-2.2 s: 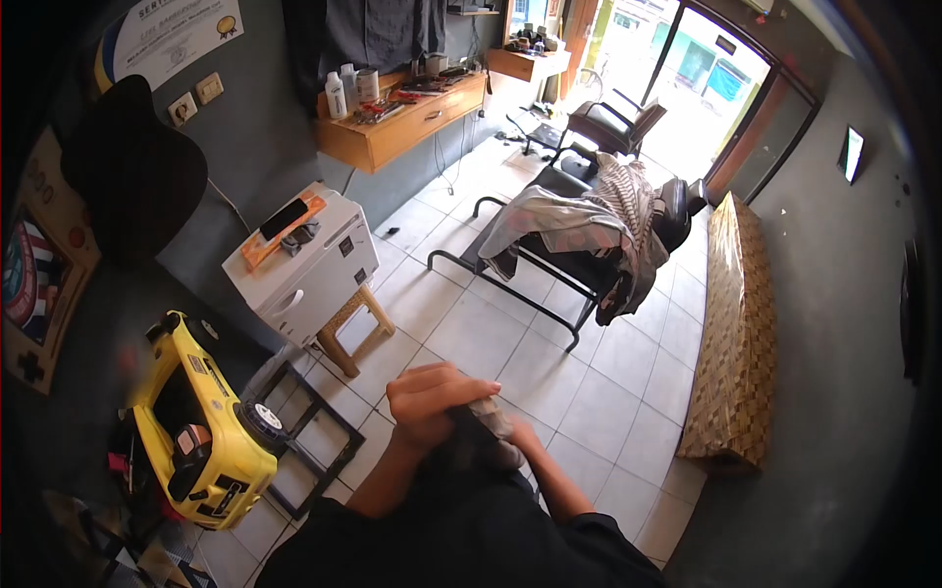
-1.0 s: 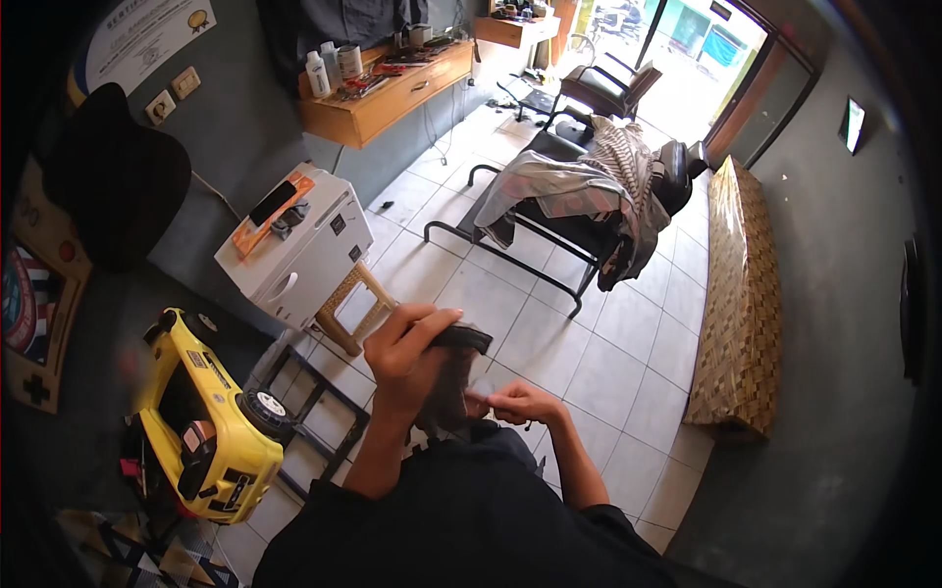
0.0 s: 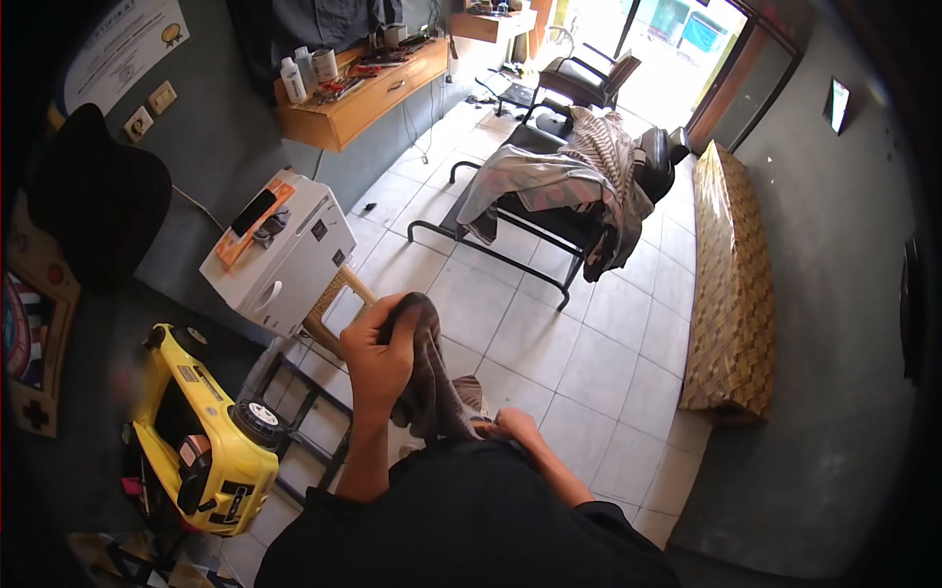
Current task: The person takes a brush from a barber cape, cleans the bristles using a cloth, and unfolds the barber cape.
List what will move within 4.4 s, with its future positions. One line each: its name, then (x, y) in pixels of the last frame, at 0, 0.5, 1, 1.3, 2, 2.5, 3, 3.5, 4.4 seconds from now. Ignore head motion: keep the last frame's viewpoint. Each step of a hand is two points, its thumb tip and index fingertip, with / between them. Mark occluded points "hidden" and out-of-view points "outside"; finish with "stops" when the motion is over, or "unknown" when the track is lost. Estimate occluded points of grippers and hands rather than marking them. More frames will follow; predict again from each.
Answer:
brown striped barber cape: (433, 385) (440, 383) (457, 385) (440, 372) (450, 363) (452, 363) (442, 350) (456, 381) (437, 394)
wooden hand brush: (480, 425) (460, 374) (475, 334) (454, 384) (472, 306) (491, 308) (508, 310) (521, 312) (484, 359)
left hand: (417, 304)/(416, 298) (436, 302)/(436, 300) (439, 306)/(436, 296) (428, 306)/(395, 278) (446, 313)/(439, 282) (434, 320)/(419, 270) (432, 316)/(411, 263) (459, 337)/(466, 302) (376, 407)/(377, 389)
right hand: (485, 424)/(498, 424) (474, 377)/(468, 398) (503, 362)/(497, 375) (469, 383)/(459, 407) (494, 360)/(476, 375) (491, 412)/(497, 416) (478, 393)/(478, 409) (500, 369)/(510, 372) (526, 399)/(524, 387)

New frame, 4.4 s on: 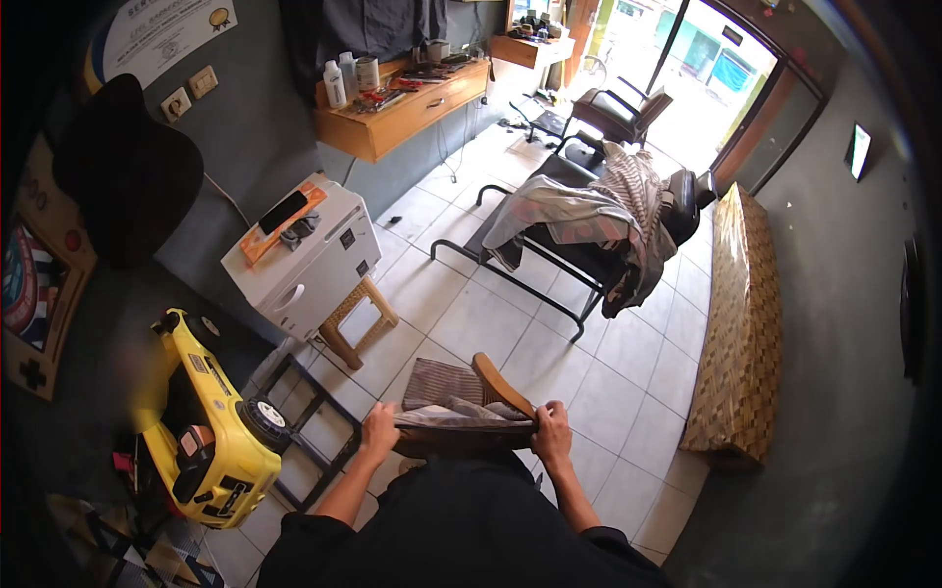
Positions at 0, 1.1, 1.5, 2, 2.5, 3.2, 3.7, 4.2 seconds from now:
brown striped barber cape: (453, 416) (435, 388) (462, 383) (443, 408) (453, 414) (430, 449) (429, 459) (431, 459)
wooden hand brush: (503, 387) (506, 392) (582, 383) (514, 402) (521, 406) (511, 418) (489, 453) (491, 453)
left hand: (390, 422)/(393, 404) (380, 430)/(387, 425) (386, 387)/(374, 363) (375, 430)/(379, 422) (382, 457)/(394, 441) (374, 501)/(385, 484) (401, 517)/(409, 513) (413, 521)/(414, 523)
right hand: (540, 429)/(539, 417) (532, 426)/(527, 419) (575, 376)/(568, 368) (546, 439)/(543, 431) (544, 439)/(540, 430) (521, 445)/(512, 455) (513, 467)/(520, 465) (511, 467)/(519, 465)

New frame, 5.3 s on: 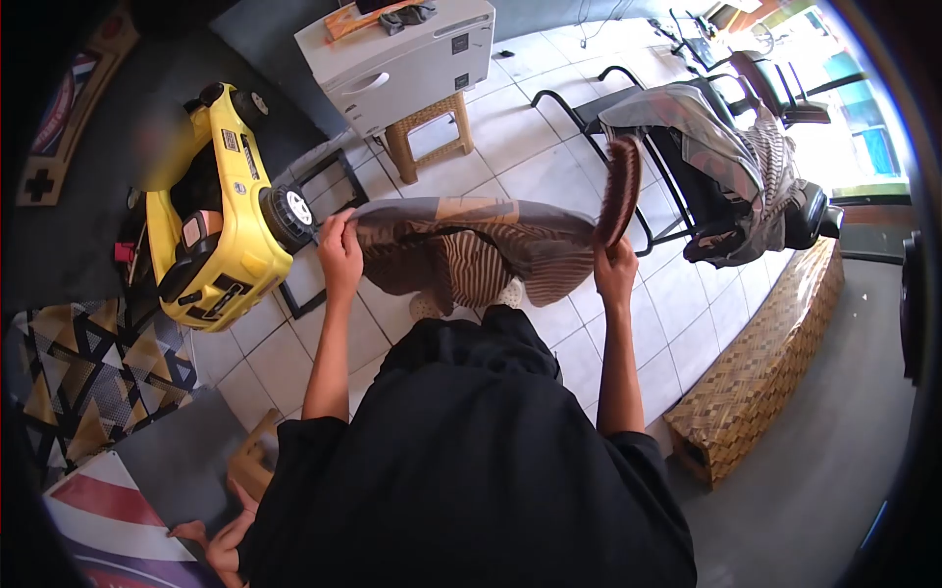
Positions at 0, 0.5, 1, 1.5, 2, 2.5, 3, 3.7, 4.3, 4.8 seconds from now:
brown striped barber cape: (474, 247) (454, 275) (430, 297) (450, 293) (488, 298) (544, 287) (552, 277) (530, 268) (514, 284) (523, 279)
wooden hand brush: (618, 196) (579, 298) (568, 299) (692, 291) (642, 256) (756, 274) (759, 276) (718, 248) (697, 258) (697, 247)
left hand: (351, 220)/(353, 212) (384, 339)/(377, 330) (336, 292)/(339, 287) (310, 251)/(316, 223) (352, 274)/(354, 246) (373, 265)/(387, 245) (352, 234)/(353, 232) (318, 241)/(309, 247) (322, 246)/(320, 236) (327, 238)/(331, 226)
right hand: (598, 240)/(602, 247) (560, 333)/(563, 331) (571, 347)/(576, 342) (640, 335)/(647, 316) (656, 328)/(672, 305) (719, 316)/(728, 310) (719, 304)/(727, 290) (699, 294)/(703, 288) (651, 322)/(669, 301) (686, 307)/(694, 297)

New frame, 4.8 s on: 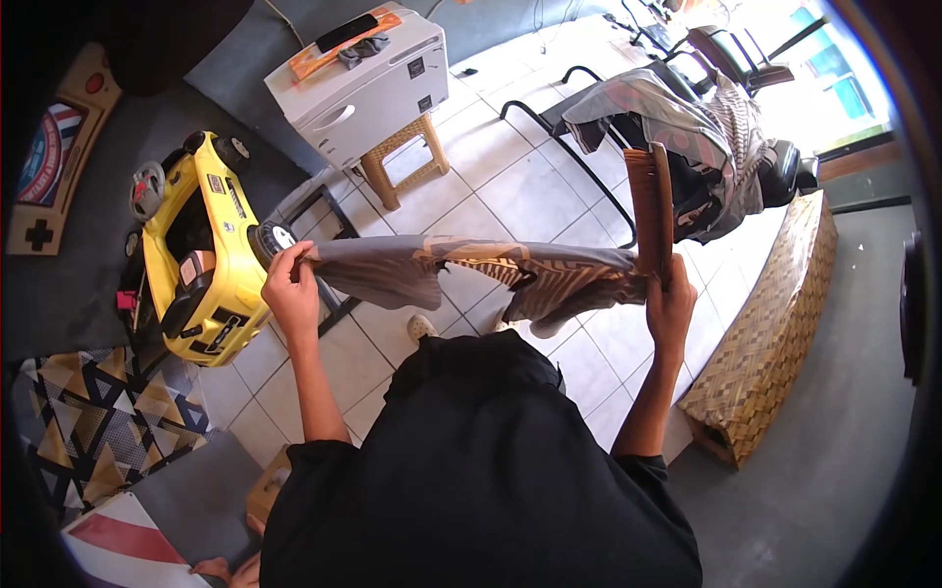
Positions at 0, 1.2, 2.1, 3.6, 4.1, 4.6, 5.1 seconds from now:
brown striped barber cape: (478, 268) (487, 246) (460, 330) (459, 271) (485, 276) (480, 207) (514, 236)
wooden hand brush: (652, 210) (710, 267) (549, 342) (491, 250) (512, 269) (535, 216) (552, 265)
left hand: (303, 257)/(305, 245) (313, 240)/(314, 228) (400, 400)/(404, 394) (490, 290)/(508, 292) (488, 253)/(491, 248) (543, 231)/(514, 186) (508, 202)/(469, 151)
right hand: (653, 272)/(658, 260) (669, 242)/(678, 231) (557, 377)/(560, 385) (512, 314)/(518, 312) (523, 320)/(529, 310) (551, 292)/(545, 263) (561, 304)/(565, 308)

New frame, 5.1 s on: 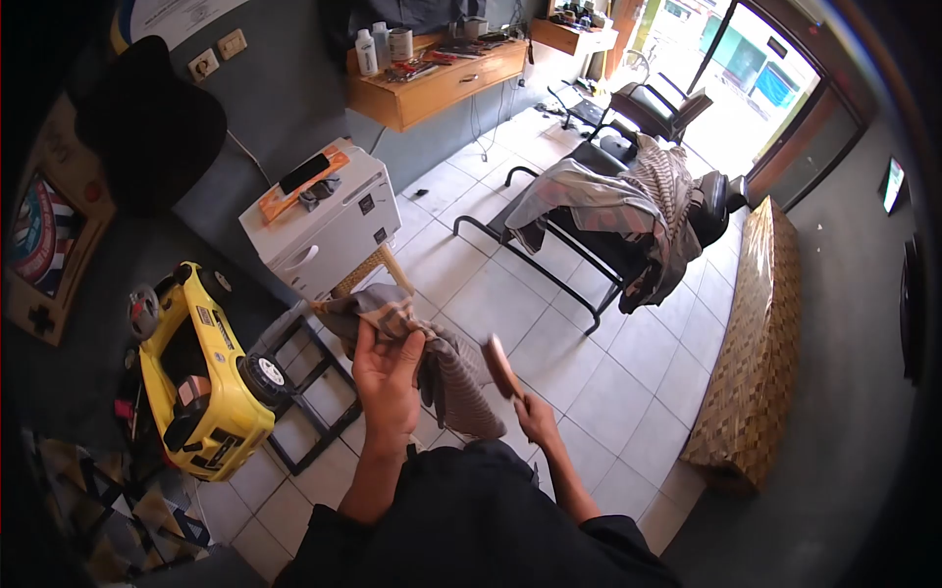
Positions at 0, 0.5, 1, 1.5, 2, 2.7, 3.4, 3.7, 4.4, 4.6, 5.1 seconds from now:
brown striped barber cape: (430, 360) (421, 368) (425, 348) (428, 372) (447, 343) (473, 366) (474, 386) (473, 398) (482, 411) (489, 412) (494, 373)
wooden hand brush: (502, 369) (478, 424) (516, 314) (520, 429) (478, 339) (537, 324) (518, 358) (474, 343) (548, 333) (568, 299) (587, 314)
left hand: (420, 337)/(389, 301) (411, 338)/(373, 305) (466, 356)/(433, 313) (411, 348)/(378, 301) (476, 387)/(460, 327) (472, 383)/(464, 325) (439, 381)/(453, 336) (451, 384)/(466, 366) (446, 401)/(452, 402) (451, 405)/(464, 411) (461, 379)/(458, 395)
right hand: (516, 401)/(521, 404) (485, 433)/(495, 434) (527, 373)/(508, 397) (532, 435)/(542, 444) (504, 390)/(491, 410) (540, 386)/(516, 397) (541, 399)/(531, 411) (507, 402)/(497, 418) (522, 392)/(528, 383) (529, 369)/(534, 353) (571, 381)/(540, 390)

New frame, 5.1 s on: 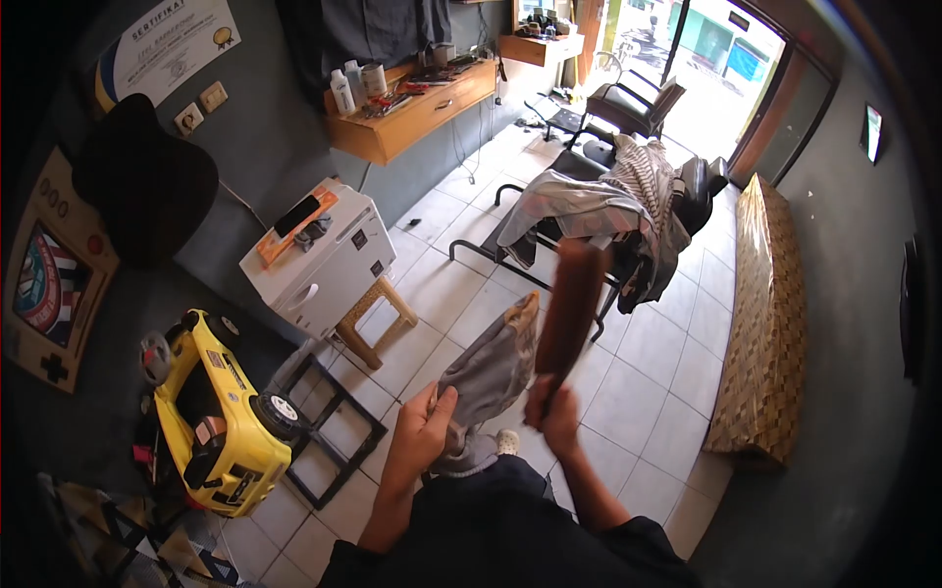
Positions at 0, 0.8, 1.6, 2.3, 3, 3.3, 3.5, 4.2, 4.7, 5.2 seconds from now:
brown striped barber cape: (483, 382) (452, 395) (385, 439) (334, 455) (364, 405) (406, 425) (403, 404) (404, 360) (410, 392) (414, 367)
wooden hand brush: (568, 316) (493, 359) (440, 352) (420, 363) (473, 408) (413, 371) (462, 432) (417, 357) (492, 403) (448, 378)
left hand: (452, 391)/(452, 407) (433, 395)/(446, 378) (366, 408)/(381, 390) (300, 415)/(311, 397) (311, 382)/(316, 355) (369, 361)/(378, 342) (341, 355)/(341, 331) (387, 348)/(385, 325) (340, 339)/(341, 322) (380, 336)/(389, 340)
right hand: (561, 382)/(533, 395) (511, 409)/(499, 429) (459, 415)/(452, 442) (449, 412)/(442, 437) (490, 423)/(504, 437) (453, 417)/(440, 435) (466, 432)/(471, 439) (459, 396)/(453, 424) (508, 417)/(518, 432) (478, 415)/(477, 430)

